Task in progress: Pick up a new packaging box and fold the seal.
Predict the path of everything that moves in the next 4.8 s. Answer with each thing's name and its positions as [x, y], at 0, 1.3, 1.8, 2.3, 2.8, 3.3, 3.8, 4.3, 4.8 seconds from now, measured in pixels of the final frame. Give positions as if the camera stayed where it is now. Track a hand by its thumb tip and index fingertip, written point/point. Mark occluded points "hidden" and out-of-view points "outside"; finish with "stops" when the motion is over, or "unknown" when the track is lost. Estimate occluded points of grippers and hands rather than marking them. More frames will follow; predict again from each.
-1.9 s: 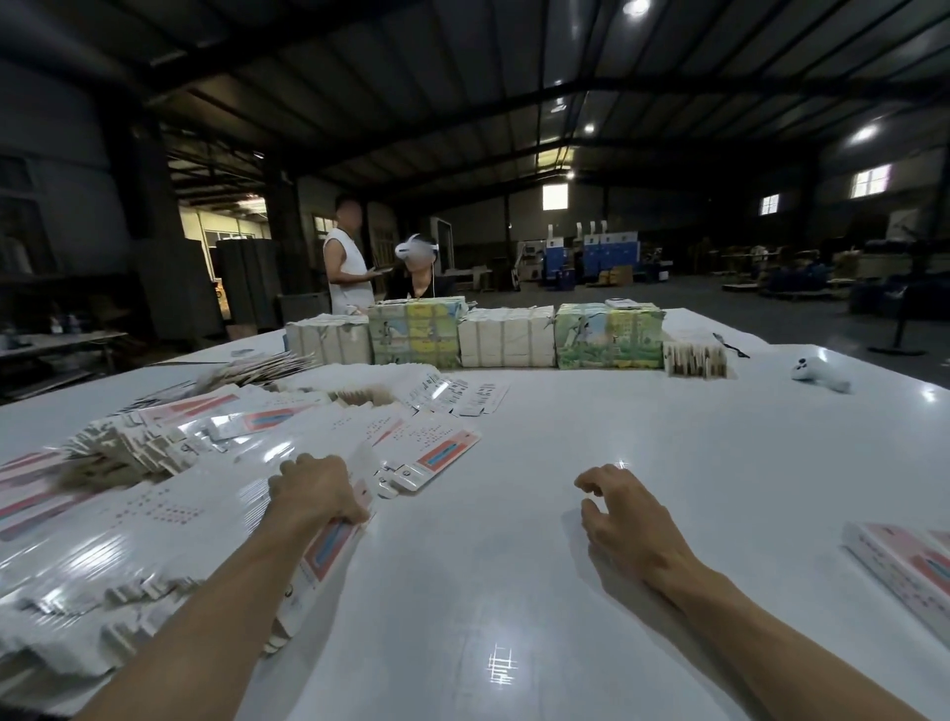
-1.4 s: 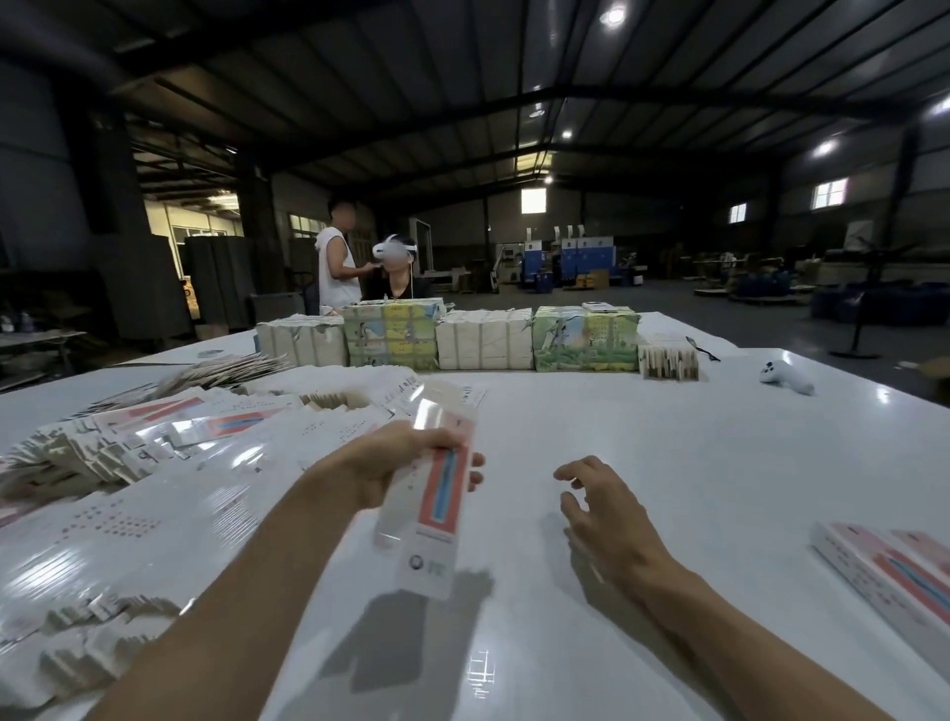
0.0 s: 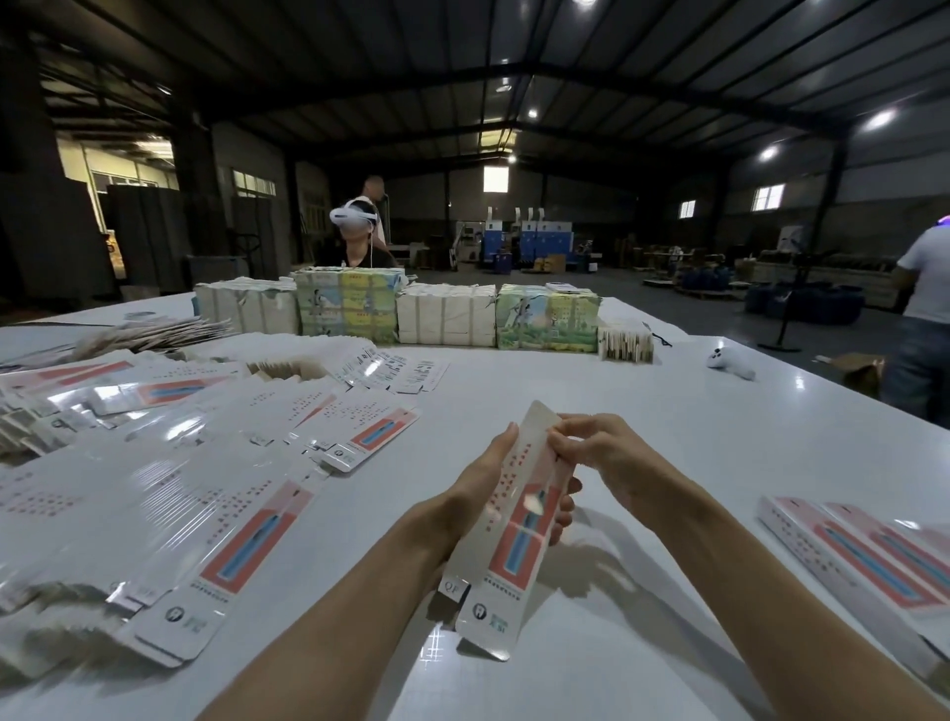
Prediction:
white and pink toothbrush box: [514, 532] [520, 500] [529, 517] [525, 519] [526, 525] [533, 532] [528, 529] [519, 525] [536, 511]
left hand: [519, 424]/[565, 485] [516, 419]/[525, 417] [577, 497]/[527, 426] [575, 499]/[536, 431] [579, 507]/[542, 435] [584, 523]/[544, 426] [576, 514]/[546, 428] [569, 506]/[532, 430] [515, 431]/[504, 420]
right hand: [543, 434]/[548, 463] [539, 421]/[548, 407] [539, 433]/[529, 435] [565, 418]/[552, 419] [573, 430]/[555, 427] [567, 434]/[558, 440] [564, 430]/[549, 433] [550, 437]/[546, 437] [534, 439]/[537, 421]

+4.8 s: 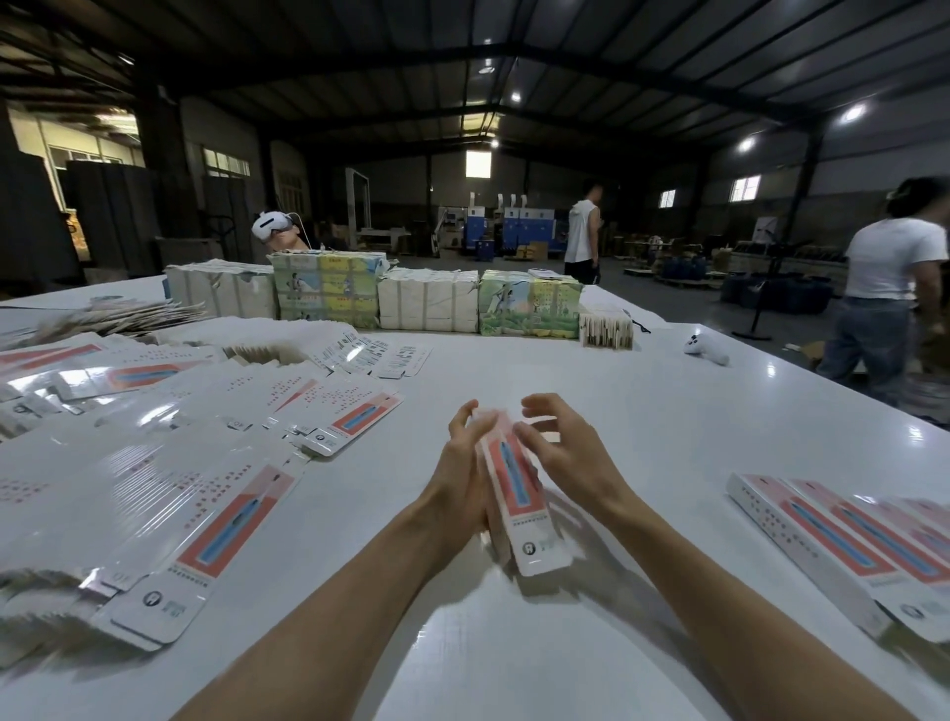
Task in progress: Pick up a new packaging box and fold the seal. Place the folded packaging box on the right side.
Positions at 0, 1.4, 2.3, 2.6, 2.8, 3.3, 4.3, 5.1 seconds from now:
white and pink toothbrush box: [518, 491] [820, 568] [808, 509] stops
white and pink toothbrush box: [212, 546] [212, 546] [212, 546] [253, 537] [244, 533] [230, 522] [518, 446] [529, 471]
left hand: [498, 414]/[487, 404] [523, 447]/[538, 436] [373, 461]/[376, 448] [288, 503]/[235, 443] [279, 502]/[226, 447] [272, 485]/[183, 415] [465, 410]/[485, 448] [497, 419]/[538, 456]
right hand: [516, 422]/[519, 404] [763, 550]/[764, 486] [531, 450]/[523, 434] [519, 448]/[510, 432] [523, 448]/[512, 434] [520, 451]/[510, 437] [534, 412]/[529, 392] [523, 407]/[519, 437]

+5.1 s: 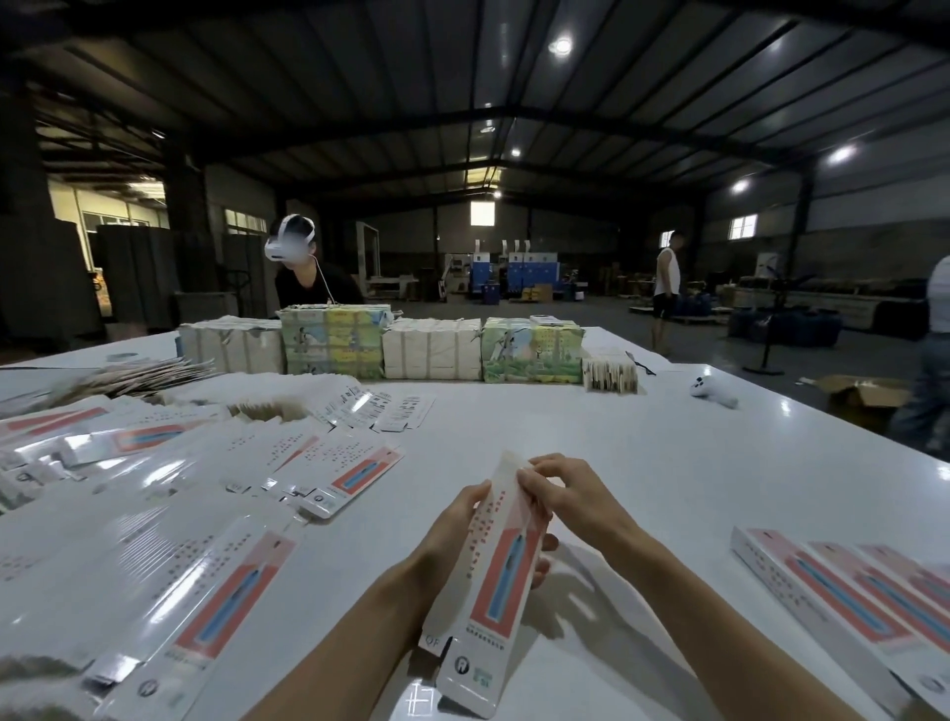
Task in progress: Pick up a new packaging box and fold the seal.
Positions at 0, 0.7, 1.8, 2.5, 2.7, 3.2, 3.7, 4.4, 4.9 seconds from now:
white and pink toothbrush box: [493, 580] [488, 570] [502, 546] [495, 574] [494, 570] [501, 582] stops
left hand: [495, 478]/[538, 517] [519, 476]/[540, 533] [525, 481]/[493, 446] [544, 543]/[510, 473] [540, 540]/[505, 473] [554, 550]/[520, 481] [552, 552]/[520, 479] [554, 563]/[515, 464] [549, 560]/[516, 465]
right hand: [521, 465]/[519, 497] [529, 446]/[506, 474] [518, 466]/[519, 447] [516, 493]/[510, 486] [511, 479]/[505, 477] [544, 479]/[528, 472] [546, 478]/[529, 472] [543, 478]/[532, 482] [547, 484]/[526, 480]

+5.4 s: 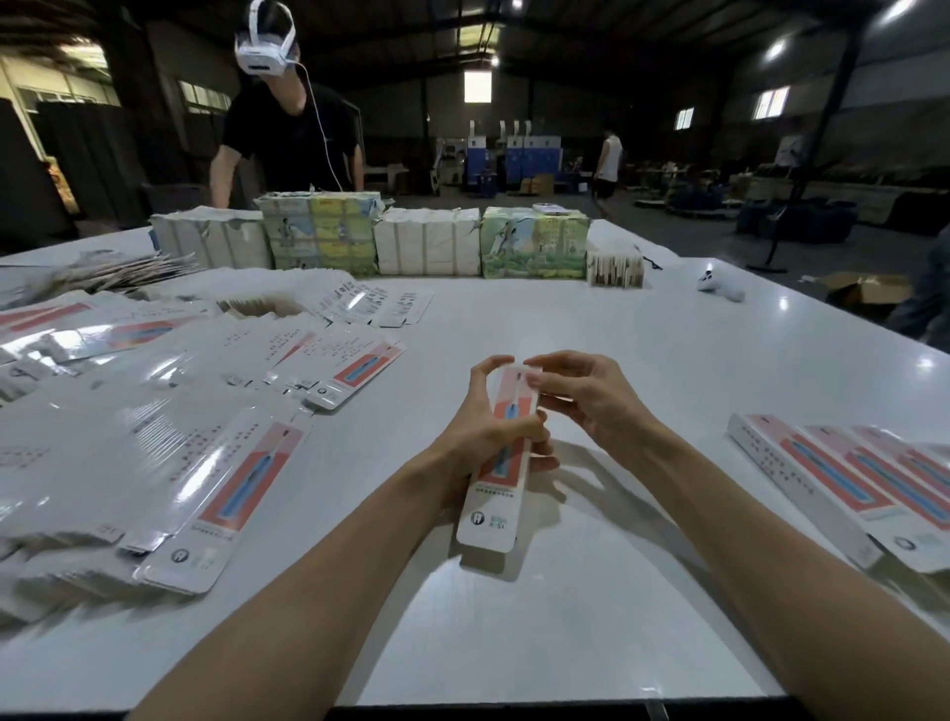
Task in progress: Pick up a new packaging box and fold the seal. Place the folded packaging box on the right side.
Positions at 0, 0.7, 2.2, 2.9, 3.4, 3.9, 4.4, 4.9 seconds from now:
white and pink toothbrush box: [502, 455] [497, 409] [819, 476] stops
white and pink toothbrush box: [233, 495] [233, 495] [233, 495] [239, 472] [502, 415] [512, 437] [518, 448] [516, 446]
left hand: [548, 433]/[513, 362] [462, 343]/[518, 369] [374, 404]/[356, 391] [275, 433]/[236, 415] [492, 357]/[505, 374] [484, 357]/[526, 389] [514, 359]/[554, 398] [528, 357]/[554, 414]
right hand: [530, 379]/[525, 368] [486, 431]/[505, 409] [548, 405]/[535, 387] [537, 407]/[518, 395] [550, 367]/[539, 350] [535, 371]/[534, 349] [539, 355]/[536, 376] [555, 346]/[533, 371]

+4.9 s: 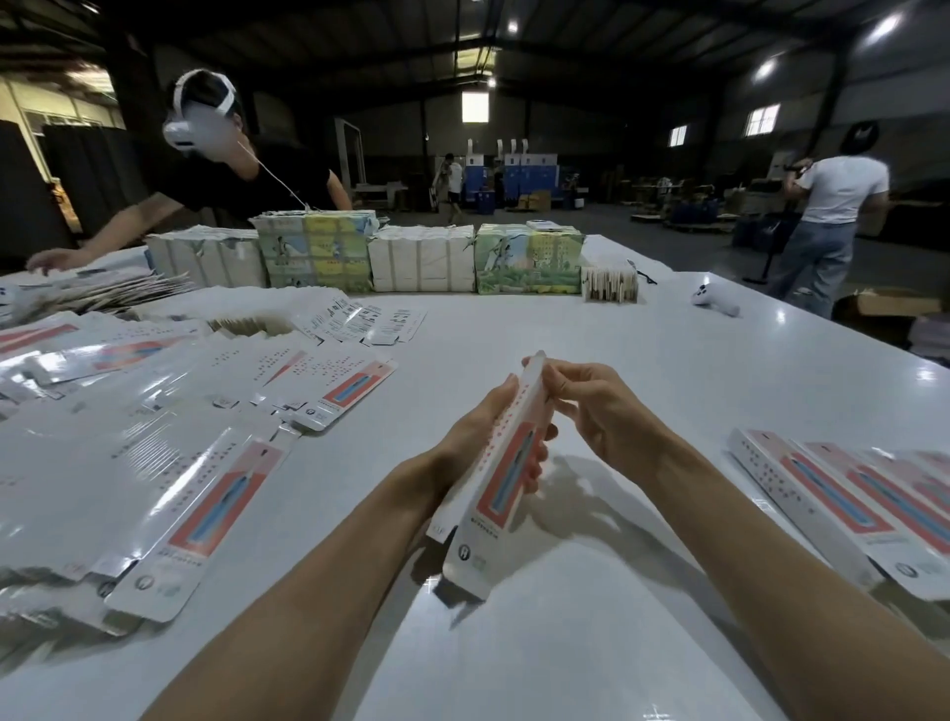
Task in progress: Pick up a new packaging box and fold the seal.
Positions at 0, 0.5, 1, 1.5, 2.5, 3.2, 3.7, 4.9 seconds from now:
white and pink toothbrush box: [499, 473] [499, 442] [495, 455] [516, 446] [503, 469] [505, 488] [511, 486] [508, 470]
left hand: [516, 376]/[545, 435] [470, 376]/[517, 406] [480, 377]/[525, 409] [501, 376]/[508, 363] [552, 448]/[508, 371] [558, 470]/[536, 394] [558, 476]/[528, 378] [541, 419]/[497, 374]
right hand: [544, 365]/[522, 391] [507, 392]/[514, 379] [506, 387]/[524, 353] [525, 382]/[534, 351] [544, 369]/[533, 369] [551, 370]/[545, 391] [553, 391]/[542, 394] [525, 390]/[526, 367]

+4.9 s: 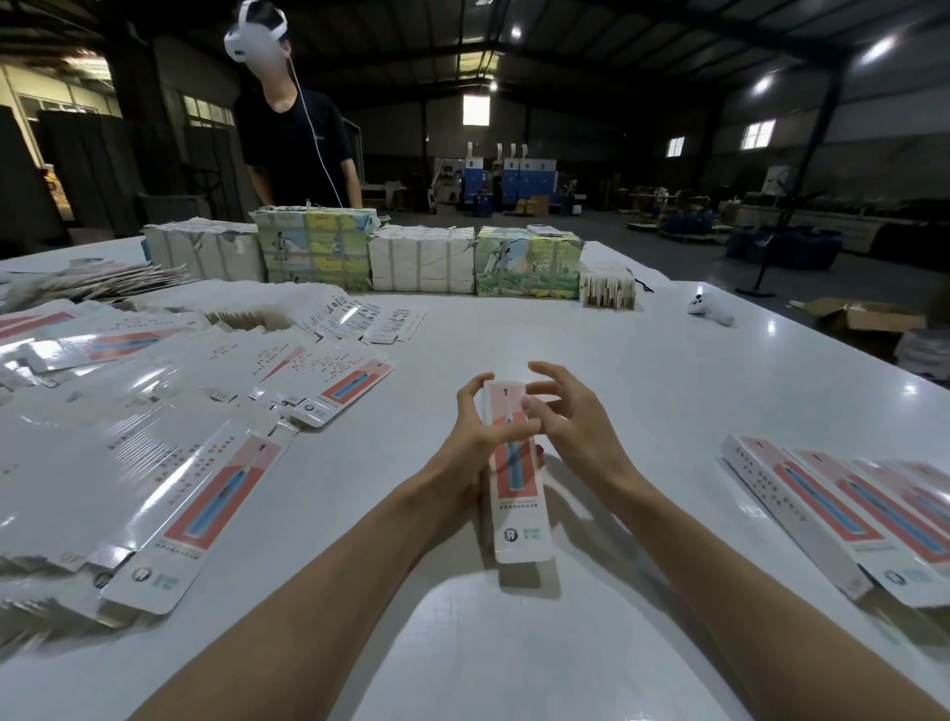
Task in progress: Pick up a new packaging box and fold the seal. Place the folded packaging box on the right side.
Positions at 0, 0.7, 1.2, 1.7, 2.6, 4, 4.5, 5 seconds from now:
white and pink toothbrush box: [515, 470] [533, 426] [795, 520] [772, 481] stops
white and pink toothbrush box: [202, 513] [202, 513] [202, 513] [202, 513] [219, 512] [499, 484] [501, 501] [501, 488]
left hand: [543, 421]/[499, 376] [485, 377]/[512, 392] [520, 415]/[535, 413] [514, 426]/[536, 420] [268, 472]/[198, 423] [479, 392]/[508, 436] [483, 388]/[528, 423] [511, 381]/[544, 436]
right hand: [527, 392]/[527, 370] [515, 453]/[524, 384] [741, 497]/[745, 453] [552, 433]/[558, 407] [505, 446]/[493, 418] [511, 406]/[505, 397] [529, 391]/[532, 425] [542, 374]/[517, 391]

